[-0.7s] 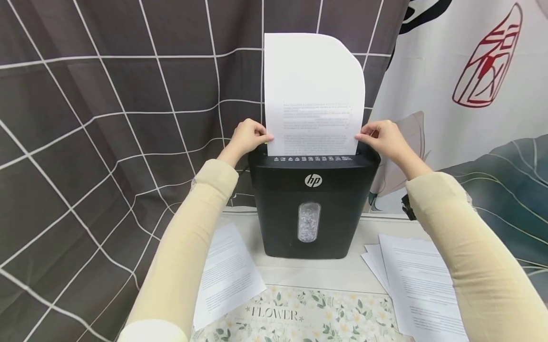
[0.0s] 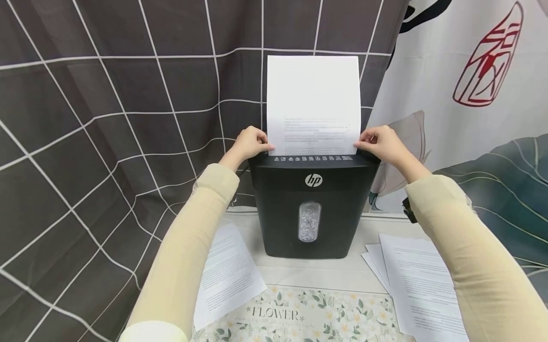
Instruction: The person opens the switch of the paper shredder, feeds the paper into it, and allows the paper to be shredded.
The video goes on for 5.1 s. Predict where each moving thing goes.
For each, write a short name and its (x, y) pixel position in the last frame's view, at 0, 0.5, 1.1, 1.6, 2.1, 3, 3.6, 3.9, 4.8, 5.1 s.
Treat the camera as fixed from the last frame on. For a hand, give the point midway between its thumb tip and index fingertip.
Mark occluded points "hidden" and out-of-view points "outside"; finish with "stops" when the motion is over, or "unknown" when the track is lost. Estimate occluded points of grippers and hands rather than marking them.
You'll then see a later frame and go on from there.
printed white paper sheet: (313, 105) (314, 116) (315, 117) (315, 127) (315, 135) (313, 147) (312, 153) hidden hidden hidden
left hand: (274, 147) (274, 143) (274, 139) (274, 140) (274, 141) (275, 142) (272, 144) (270, 145) (251, 203) (241, 223)
right hand: (363, 144) (363, 139) (364, 136) (364, 136) (364, 137) (361, 139) (357, 139) (354, 138) (324, 218) (312, 232)

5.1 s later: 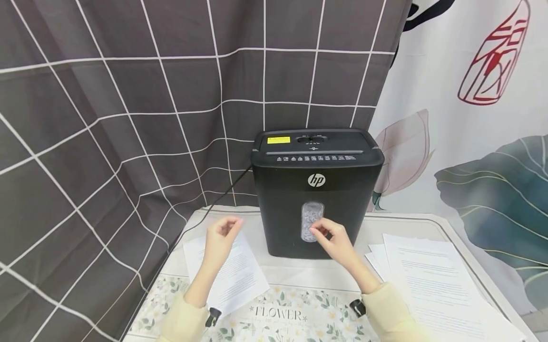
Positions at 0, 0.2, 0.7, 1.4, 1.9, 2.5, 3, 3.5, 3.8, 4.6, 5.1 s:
printed white paper sheet: (235, 276) (235, 276) (235, 276) (225, 269) (227, 266) (223, 267) (227, 273) (225, 272) (220, 265) (220, 240) (216, 228)
left hand: (244, 223) (234, 240) (206, 271) (192, 284) (196, 285) (191, 275) (193, 276) (190, 272) (186, 264) (178, 248) (166, 232)
right hand: (315, 232) (303, 247) (278, 263) (265, 267) (266, 273) (263, 265) (263, 255) (263, 259) (262, 256) (266, 235) (264, 212)

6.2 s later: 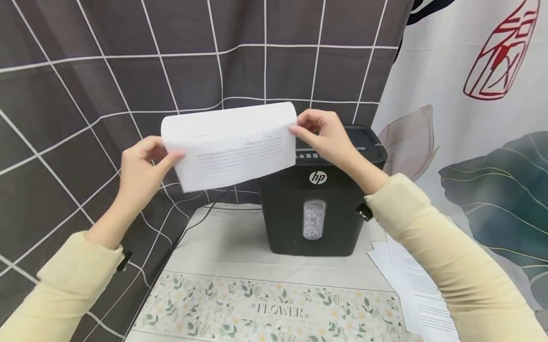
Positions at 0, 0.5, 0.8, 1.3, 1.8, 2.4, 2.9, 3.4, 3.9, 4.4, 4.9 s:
printed white paper sheet: (232, 145) (275, 115) (292, 110) (312, 106) (313, 106) (314, 105) (314, 107) (317, 112) (318, 114) (318, 123) (318, 131)
left hand: (179, 152) (223, 120) (243, 114) (269, 122) (274, 130) (277, 140) stops
right hand: (295, 131) (336, 109) (351, 110) (370, 117) (369, 125) (369, 136) stops

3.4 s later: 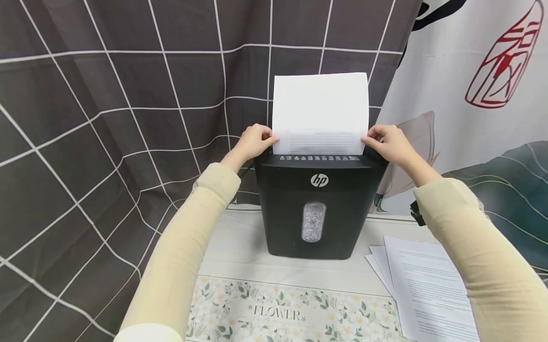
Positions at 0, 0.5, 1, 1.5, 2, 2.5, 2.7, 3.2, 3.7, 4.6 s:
printed white paper sheet: (320, 114) (322, 117) (321, 126) (321, 134) (319, 141) (319, 148) (319, 150) hidden hidden hidden
left hand: (277, 141) (277, 141) (277, 142) (279, 142) (280, 142) (282, 143) (282, 143) (285, 144) (288, 142) (343, 230)
right hand: (370, 140) (370, 140) (371, 140) (371, 141) (371, 142) (367, 142) (367, 142) (370, 143) (376, 142) (399, 195)

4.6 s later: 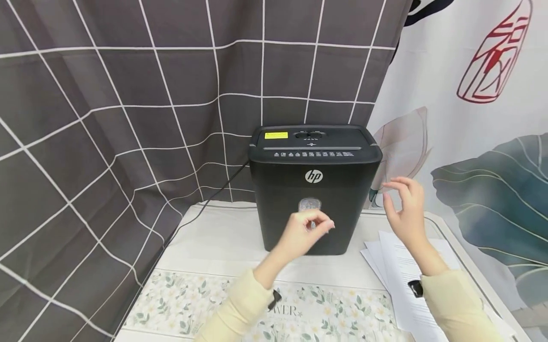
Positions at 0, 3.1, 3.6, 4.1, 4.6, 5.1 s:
printed white paper sheet: (414, 280) (425, 285) (412, 287) (401, 277) (389, 275) (358, 262)
left hand: (337, 225) (394, 297) (380, 296) (362, 283) (347, 268) (317, 255)

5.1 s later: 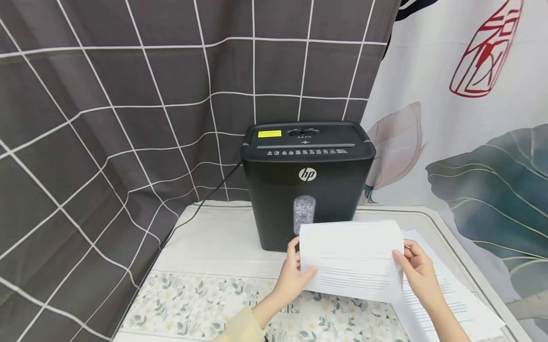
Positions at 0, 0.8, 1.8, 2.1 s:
printed white paper sheet: (352, 259) (318, 250) (308, 195) (309, 165)
left hand: (313, 252) (275, 263) (252, 208) (247, 173)
right hand: (400, 250) (373, 256) (373, 195) (376, 162)

